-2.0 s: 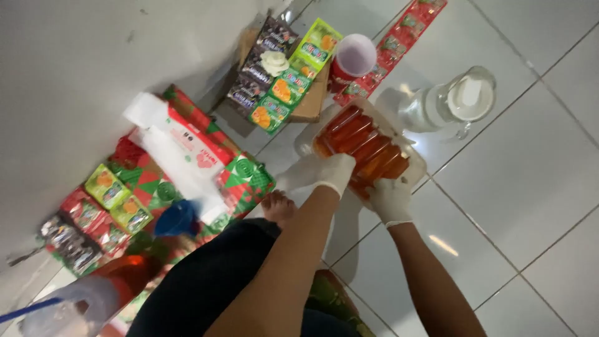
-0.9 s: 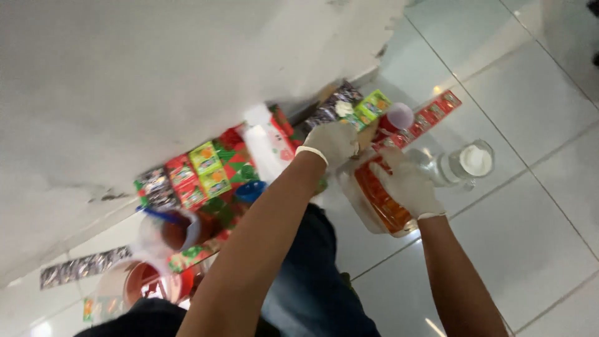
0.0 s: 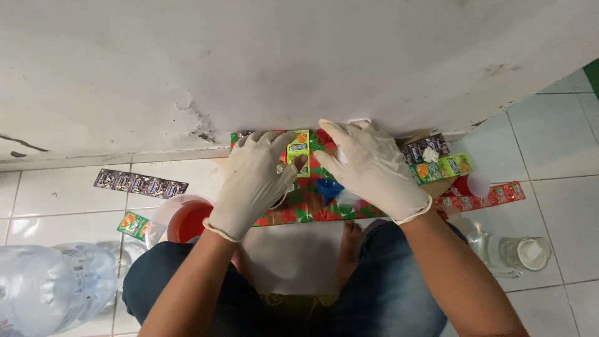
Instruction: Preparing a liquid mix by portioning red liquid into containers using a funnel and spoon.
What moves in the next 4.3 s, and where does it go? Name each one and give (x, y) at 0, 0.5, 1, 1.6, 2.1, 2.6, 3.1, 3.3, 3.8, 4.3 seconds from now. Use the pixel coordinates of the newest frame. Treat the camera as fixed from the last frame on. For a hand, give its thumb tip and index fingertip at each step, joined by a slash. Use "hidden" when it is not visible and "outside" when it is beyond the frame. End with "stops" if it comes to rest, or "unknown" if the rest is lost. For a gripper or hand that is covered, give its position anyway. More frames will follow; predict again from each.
left hand: (297, 164)/(297, 137) (290, 169)/(293, 143) (286, 167)/(291, 153) (279, 148)/(274, 148) (274, 153)/(272, 147) (278, 149)/(273, 152) (275, 146)/(276, 150) (273, 151)/(275, 148) (286, 148)/(272, 129) (310, 138)/(304, 111)
right hand: (320, 153)/(323, 129) (328, 147)/(331, 136) (305, 157)/(299, 153) (279, 151)/(277, 153) (287, 134)/(285, 140) (279, 148)/(277, 147) (290, 110)/(291, 128) (287, 109)/(294, 132) (280, 145)/(282, 152) (312, 97)/(301, 90)

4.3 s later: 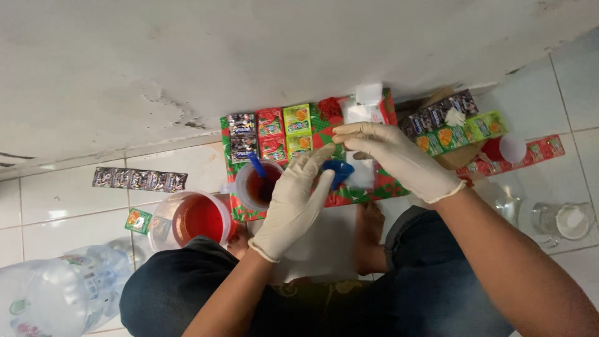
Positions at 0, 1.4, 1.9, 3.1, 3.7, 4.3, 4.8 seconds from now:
left hand: (332, 174)/(334, 150) (356, 196)/(348, 193) (356, 219)/(344, 202) (348, 221)/(340, 202) (349, 221)/(337, 204) stops
right hand: (346, 141)/(336, 131) (356, 177)/(357, 170) (356, 169)/(364, 173) (357, 164)/(353, 157) (350, 176)/(355, 172) (356, 170)/(345, 164) (355, 171)/(350, 172)

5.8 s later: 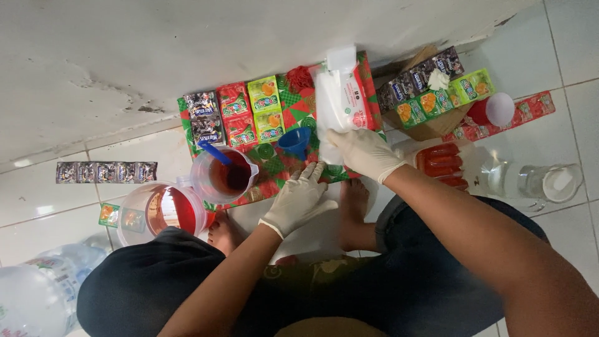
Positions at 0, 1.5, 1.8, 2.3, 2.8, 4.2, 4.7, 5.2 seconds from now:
right hand: (342, 150)/(326, 137) (332, 155)/(335, 148) (334, 151)/(331, 141) (339, 152)/(334, 147) (331, 152)/(338, 149) (333, 154)/(341, 151) (333, 155)/(335, 148) (331, 156)/(338, 141)

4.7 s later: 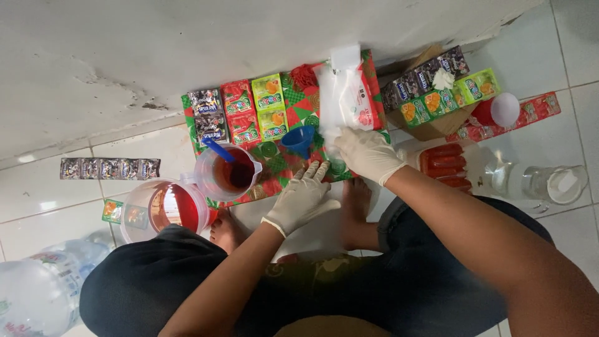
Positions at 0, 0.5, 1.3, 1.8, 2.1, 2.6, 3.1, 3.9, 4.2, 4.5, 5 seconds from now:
small clear plastic bag: hidden hidden hidden hidden hidden hidden hidden hidden hidden (341, 124) (335, 94)
left hand: (331, 201)/(326, 189) (338, 205)/(326, 189) (339, 202)/(326, 188) (341, 204)/(326, 188) (342, 205)/(326, 188) (341, 206)/(327, 189) (339, 207)/(328, 190) (330, 201)/(328, 193) (335, 204)/(327, 191) (342, 207)/(330, 190) (323, 191)/(346, 180)
right hand: (335, 154)/(338, 147) (334, 155)/(340, 139) (333, 165)/(343, 145) (336, 174)/(346, 165) (357, 183)/(360, 178) (352, 187)/(343, 181) (332, 145)/(328, 153) (333, 145)/(331, 148) (343, 153)/(345, 143) (343, 148)/(344, 131) (347, 120)/(346, 109)

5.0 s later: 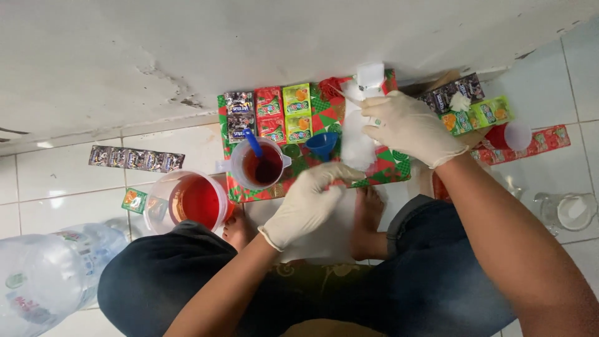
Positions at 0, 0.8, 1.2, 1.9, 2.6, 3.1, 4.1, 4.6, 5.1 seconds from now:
small clear plastic bag: (354, 105) (299, 118) (295, 127) (295, 127) (271, 136) (274, 148) (285, 161) (279, 168) (283, 164)
left hand: (340, 191)/(363, 182) (282, 141)/(286, 131) (273, 160)/(284, 150) (258, 171)/(279, 168) (270, 170)/(272, 165) (265, 173)/(267, 166) (270, 174)/(270, 164) (278, 179)/(277, 171) (274, 177)/(275, 169)
right hand: (363, 129)/(362, 120) (341, 111)/(330, 112) (331, 128)/(304, 131) (315, 142)/(300, 141) (270, 172)/(272, 161) (281, 166)/(275, 160) (275, 169)/(269, 168) (272, 171)/(270, 170) (273, 171)/(275, 163)

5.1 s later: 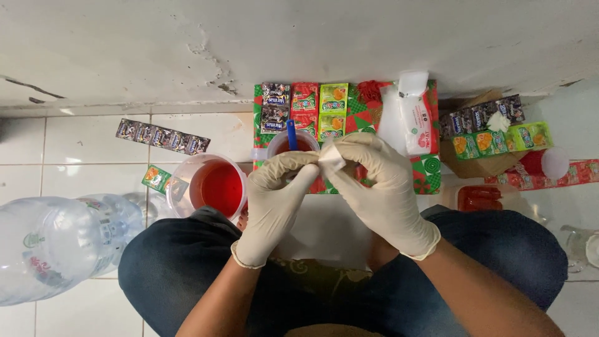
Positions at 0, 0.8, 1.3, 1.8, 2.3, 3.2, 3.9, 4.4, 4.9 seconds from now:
small clear plastic bag: (330, 158) (323, 156) (321, 161) (312, 153) (325, 145) (309, 142) (329, 128) (301, 125) (323, 121)
left hand: (316, 170)/(317, 163) (313, 169)/(316, 168) (306, 166)/(312, 160) (302, 160)/(304, 157) (299, 158)/(306, 156) (315, 171)/(312, 171) (326, 175)/(321, 164) (313, 161)/(311, 159) (310, 161)/(315, 165)
right hand: (323, 163)/(327, 156) (327, 163)/(324, 159) (334, 158)/(329, 155) (332, 156)/(325, 148) (336, 157)/(330, 154) (324, 167)/(320, 161) (333, 155)/(330, 158) (329, 158)/(323, 150) (338, 155)/(329, 151)

